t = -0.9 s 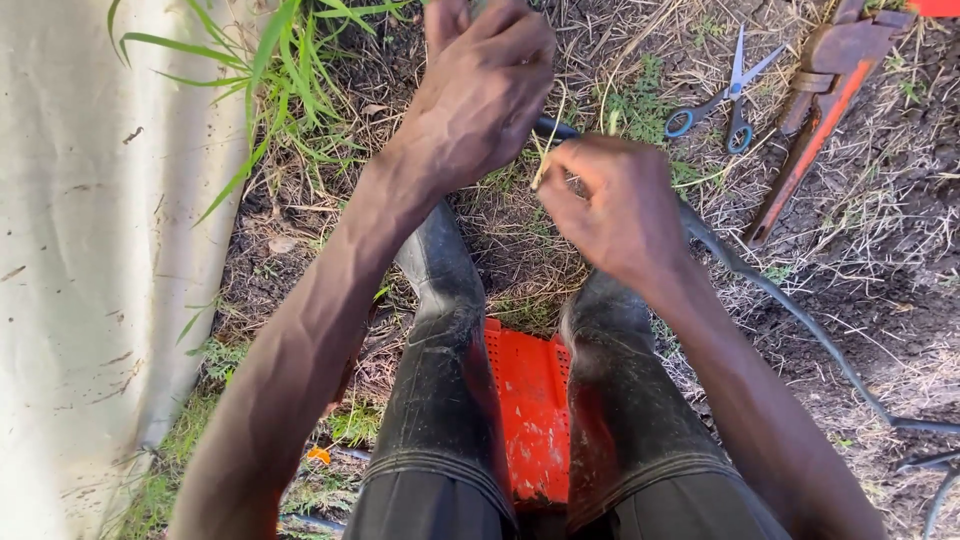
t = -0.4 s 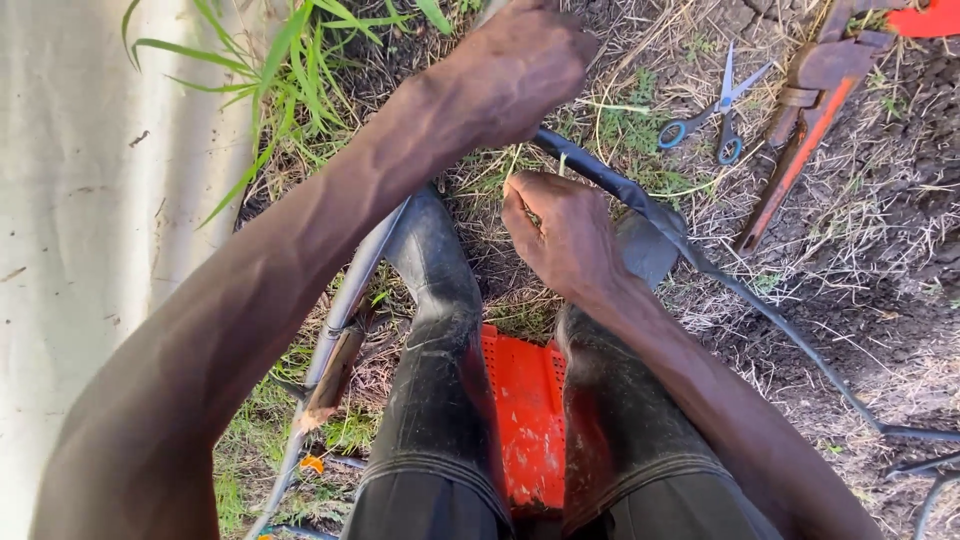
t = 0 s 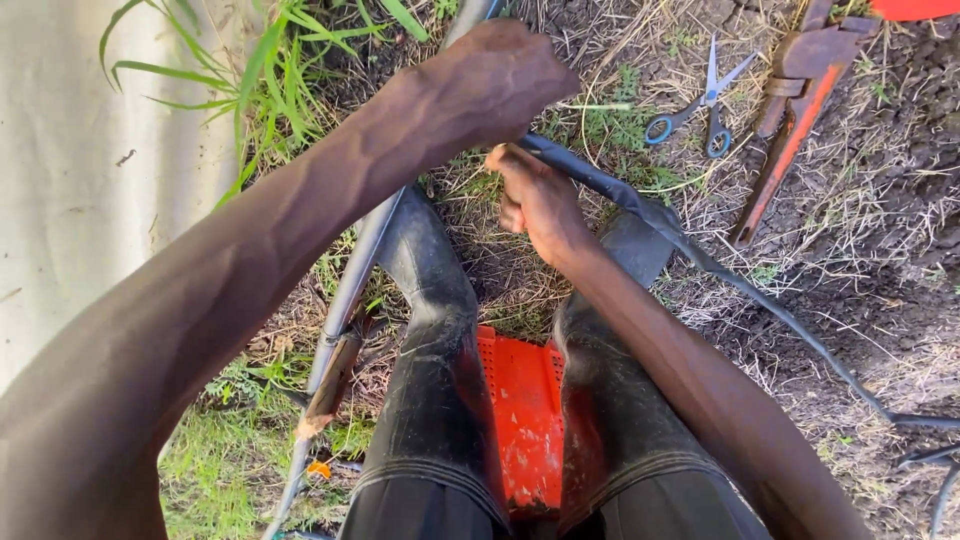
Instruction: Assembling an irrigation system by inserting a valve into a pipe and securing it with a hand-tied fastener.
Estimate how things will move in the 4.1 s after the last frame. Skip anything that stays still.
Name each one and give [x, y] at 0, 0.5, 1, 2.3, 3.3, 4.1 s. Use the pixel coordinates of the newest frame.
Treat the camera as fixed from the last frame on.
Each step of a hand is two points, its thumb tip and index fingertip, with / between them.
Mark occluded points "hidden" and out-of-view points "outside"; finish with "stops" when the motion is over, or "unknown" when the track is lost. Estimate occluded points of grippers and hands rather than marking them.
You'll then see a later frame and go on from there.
pale yellow tying strip: [588, 106] [578, 101] [577, 99] [518, 96] [500, 98] [495, 106]
left hand: [529, 101]/[531, 98] [536, 106]/[564, 113] [535, 86]/[530, 111] [535, 30]/[547, 39] [467, 138]/[490, 158] [434, 172]/[467, 188]
right hand: [489, 161]/[488, 165] [537, 90]/[531, 95] [547, 115]/[533, 141] outside/[566, 35] unknown

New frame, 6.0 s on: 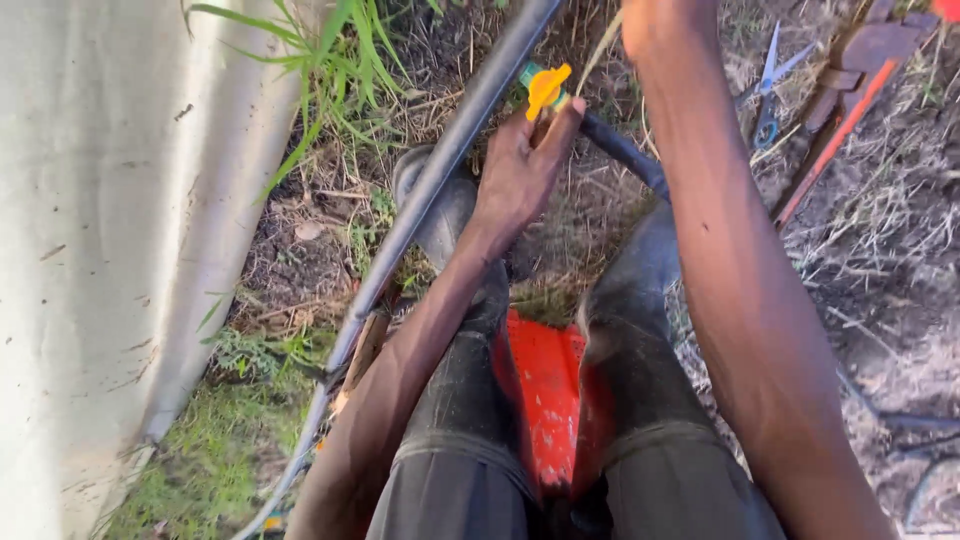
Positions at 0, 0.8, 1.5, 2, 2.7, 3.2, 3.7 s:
pale yellow tying strip: [588, 69] [592, 102] [581, 96] [575, 104] [575, 106] [576, 98] [579, 98]
left hand: [574, 111]/[565, 147] [587, 120]/[558, 155] [582, 127]/[572, 155] [573, 133]/[546, 173] [565, 122]/[577, 135] [560, 108]/[567, 98] [558, 121]/[544, 101]

